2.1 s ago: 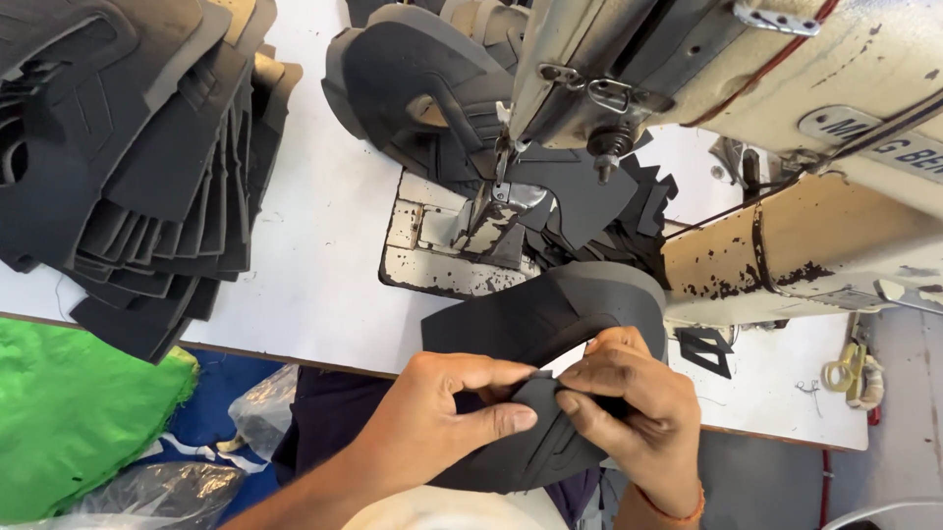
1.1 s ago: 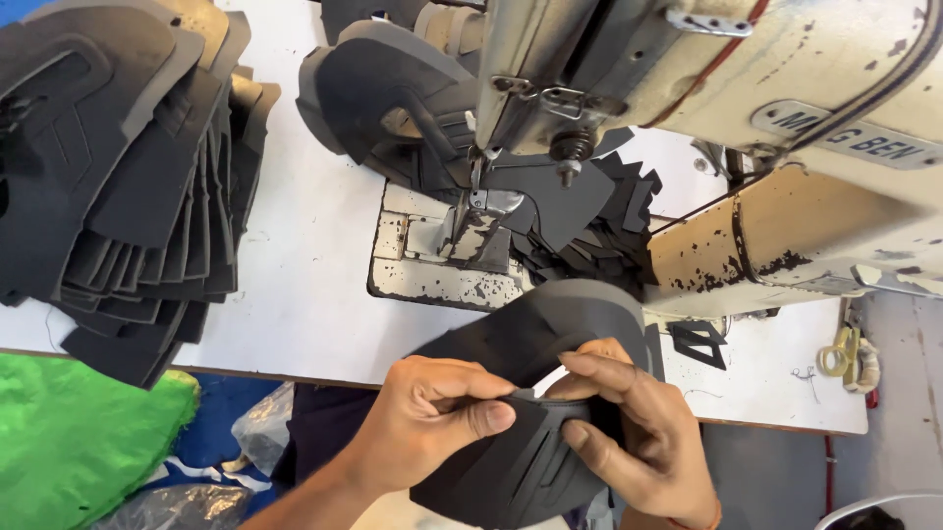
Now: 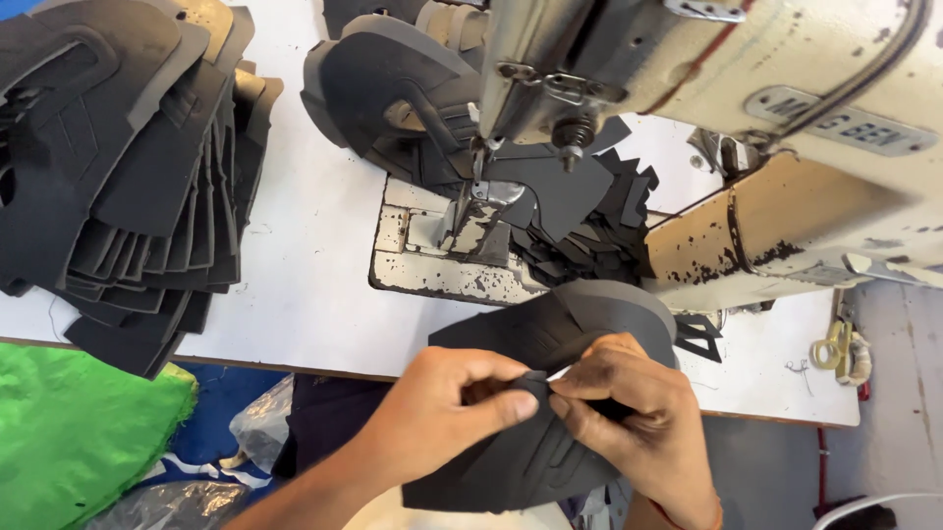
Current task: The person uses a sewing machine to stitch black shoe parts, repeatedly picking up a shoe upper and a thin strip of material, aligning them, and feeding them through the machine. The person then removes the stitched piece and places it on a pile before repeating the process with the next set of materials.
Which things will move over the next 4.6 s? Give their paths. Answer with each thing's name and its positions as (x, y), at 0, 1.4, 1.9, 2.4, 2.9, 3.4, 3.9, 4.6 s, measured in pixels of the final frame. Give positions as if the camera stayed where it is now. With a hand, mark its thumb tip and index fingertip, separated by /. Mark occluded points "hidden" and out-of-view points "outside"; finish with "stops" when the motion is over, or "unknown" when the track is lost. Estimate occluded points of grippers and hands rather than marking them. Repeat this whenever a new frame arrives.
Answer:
black shoe upper: (545, 368) (507, 220) (520, 213) (515, 217) (514, 206) (513, 197) (512, 190) (506, 192)
black shoe upper with stitched strip: (420, 110) (420, 110) (420, 110) (392, 120) outside stops
thin black strip: (523, 415) (474, 226) (475, 222) (474, 221) (470, 218) (470, 209) (472, 196) (471, 185)
left hand: (529, 400)/(531, 385) (478, 181)/(478, 178) (478, 182)/(480, 177) (478, 183)/(474, 179) (468, 181)/(463, 183) (472, 181)/(470, 180) (475, 183)/(474, 182) (474, 195)/(475, 167)
right hand: (555, 407)/(562, 395) (512, 202)/(507, 171) (794, 252)/(849, 263) (484, 100)/(469, 51) (594, 206)/(600, 195) (477, 242)/(504, 216) (487, 226)/(512, 198) (503, 222)/(513, 188)

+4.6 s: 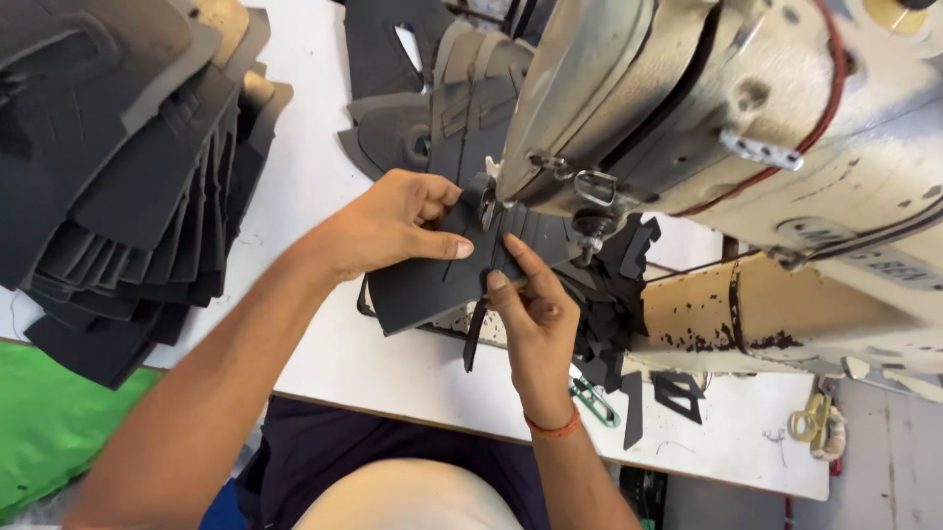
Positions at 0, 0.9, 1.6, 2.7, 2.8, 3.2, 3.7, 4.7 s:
black shoe upper: (501, 247) (464, 230) (471, 191) (474, 181) (473, 175) (412, 215) (446, 304) (431, 302)
thin black strip: (466, 236) (466, 187) (447, 187) (462, 173) (463, 167) (464, 201) (466, 243) (481, 218)
left hand: (468, 250)/(472, 217) (474, 223)/(476, 197) (469, 219)/(457, 200) (482, 205)/(471, 180) (485, 206)/(482, 177) (465, 317)/(465, 318) (483, 258)/(462, 263) (483, 235)/(484, 234)
right hand: (494, 278)/(508, 242) (502, 241)/(505, 233) (473, 308)/(506, 259) (477, 283)/(510, 245) (476, 284)/(514, 244) (550, 242)/(549, 250) (515, 276)/(513, 248) (511, 262)/(517, 232)

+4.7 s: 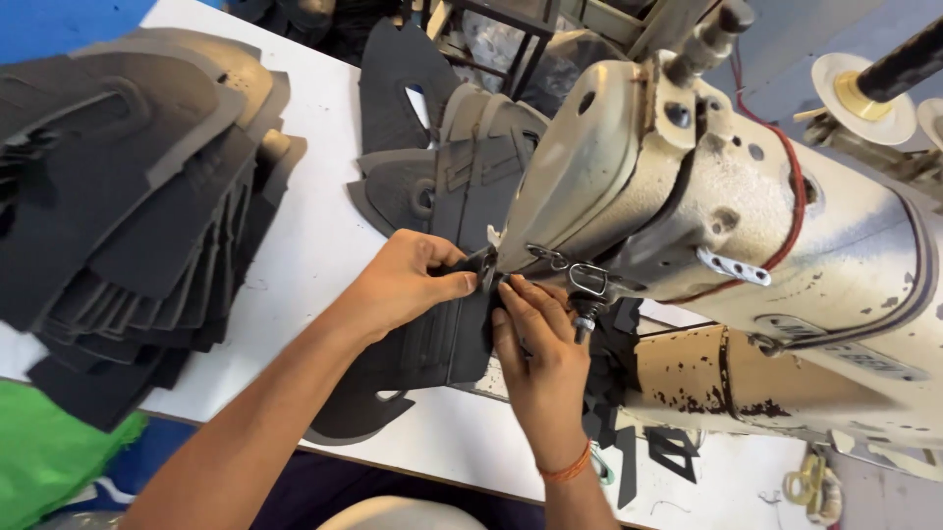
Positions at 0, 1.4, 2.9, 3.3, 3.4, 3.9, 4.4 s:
black shoe upper: (420, 346) (420, 304) (451, 195) (442, 190) (434, 188) (443, 201) (444, 221)
thin black strip: (471, 265) (474, 227) (463, 220) (455, 217) (448, 214) (453, 228) (463, 265)
left hand: (474, 282)/(474, 280) (485, 246)/(477, 216) (475, 255)/(465, 271) (478, 250)/(466, 263) (476, 251)/(460, 263) (478, 263)/(474, 271) (402, 269)/(395, 222)
right hand: (499, 311)/(505, 282) (500, 311)/(502, 298) (514, 340)/(516, 297) (564, 339)/(554, 307) (791, 378)/(802, 380) (766, 426)/(810, 436) (453, 477)/(455, 468)

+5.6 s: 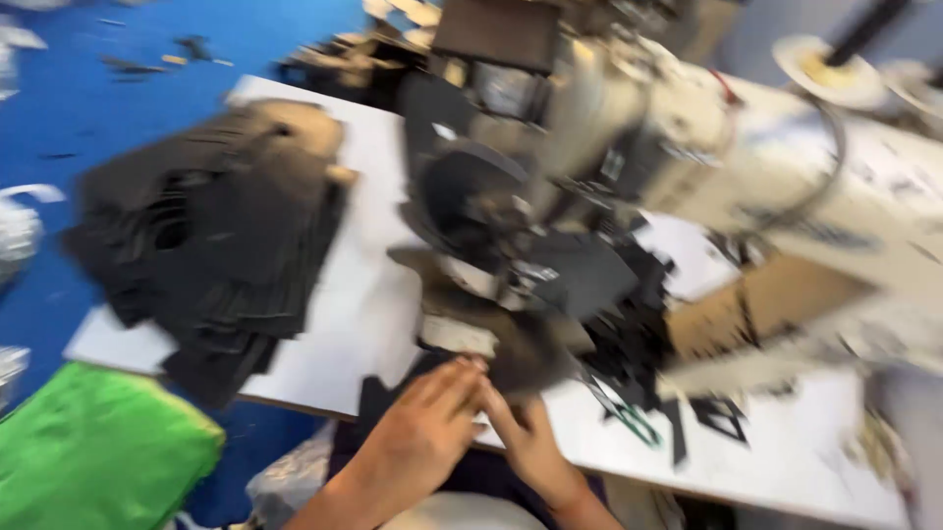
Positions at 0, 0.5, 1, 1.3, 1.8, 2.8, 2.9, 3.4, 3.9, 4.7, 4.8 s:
black shoe upper: (494, 346) (447, 373) (490, 369) (531, 371) (550, 404) (533, 410) (534, 411) (530, 423) (547, 415) (571, 418) (568, 416)
thin black strip: hidden hidden (657, 318) (509, 418) (520, 443) (516, 442) (517, 443) (513, 452) (522, 447) (564, 439) (562, 438)
left hand: (473, 433)/(478, 392) (397, 434)/(407, 416) (451, 411)/(449, 397) (510, 388)/(511, 362) (517, 424)/(521, 390) (504, 446)/(515, 432) (504, 444)/(516, 431) (506, 435)/(516, 434) (523, 442)/(525, 432) (568, 440)/(573, 441) (562, 442)/(571, 440)
right hand: (486, 400)/(478, 396) (598, 314)/(592, 301) (657, 324)/(657, 324) (527, 434)/(523, 444) (555, 419)/(558, 389) (543, 452)/(549, 434) (542, 447)/(546, 431) (564, 447)/(549, 412) (543, 446)/(557, 427) (585, 452)/(595, 433) (581, 454)/(589, 434)

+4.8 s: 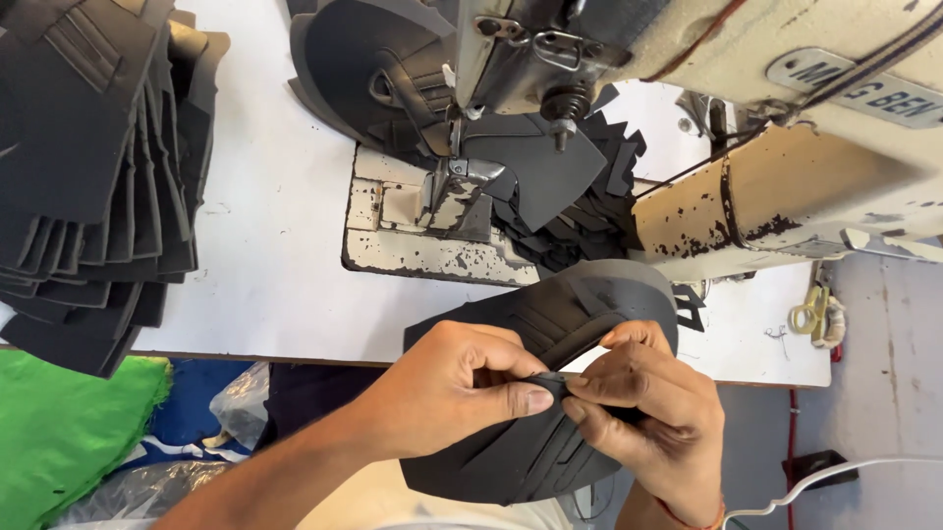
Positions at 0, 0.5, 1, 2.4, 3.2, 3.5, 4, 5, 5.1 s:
black shoe upper: (390, 81) (390, 81) (390, 81) (390, 81) (433, 18) outside stops
black shoe upper: (548, 361) (581, 325) (462, 206) (503, 183) (478, 186) (486, 185) (488, 177) stops
thin black strip: (542, 395) (554, 348) (445, 205) (452, 197) (440, 191) (444, 194) (447, 177) (452, 179) (456, 177)
left hand: (543, 402)/(553, 395) (548, 352)/(545, 338) (450, 157)/(443, 162) (457, 154)/(456, 147) (442, 147)/(433, 140) (449, 156)/(441, 158) (452, 140)/(451, 138) (456, 149)/(450, 151) (457, 154)/(447, 155)
right hand: (566, 411)/(576, 390) (566, 364)/(581, 339) (486, 184)/(484, 151) (781, 185)/(862, 193) (596, 46)/(610, 60) (477, 221)/(481, 189) (459, 204)/(489, 167) (477, 199)/(488, 160) (469, 195)/(488, 158)

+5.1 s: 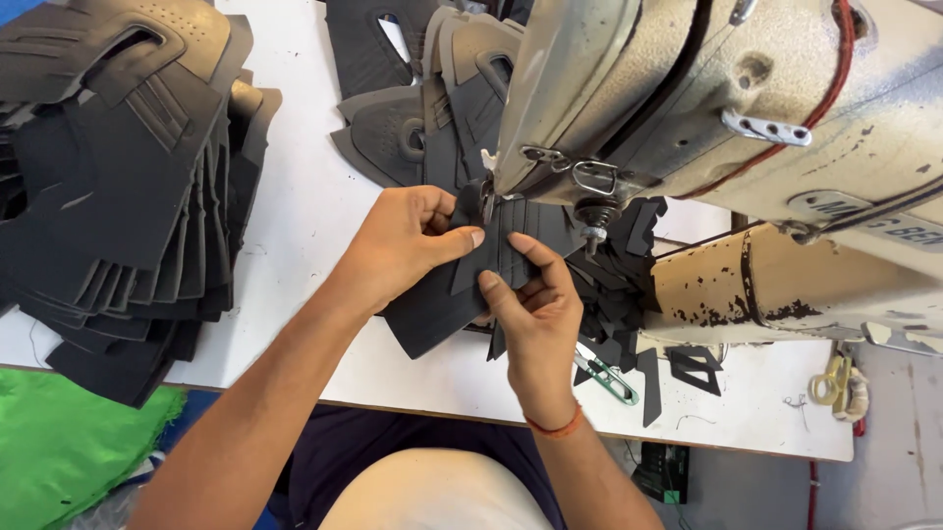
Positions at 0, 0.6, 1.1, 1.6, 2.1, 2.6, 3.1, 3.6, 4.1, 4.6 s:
black shoe upper: (504, 250) (501, 244) (479, 249) (478, 239) (468, 201) (472, 189) (478, 183) (438, 288) (439, 300) (432, 291)
thin black strip: (473, 256) (468, 230) (470, 208) (473, 193) (439, 198) (445, 181) (457, 178) (454, 227) (459, 223) (455, 206)
left hand: (475, 234)/(466, 232) (469, 249)/(471, 225) (475, 232)/(481, 209) (484, 227)/(487, 200) (476, 236)/(449, 221) (468, 205)/(448, 198) (478, 202)/(459, 190) (478, 248)/(458, 241) (474, 242)/(456, 256) (469, 224)/(452, 238)
right hand: (485, 276)/(506, 238) (495, 268)/(512, 226) (505, 252)/(518, 224) (516, 241)/(521, 221) (491, 302)/(521, 250) (489, 280)/(518, 231) (493, 278)/(522, 231) (552, 240)/(557, 226) (504, 283)/(502, 247) (513, 269)/(514, 255)

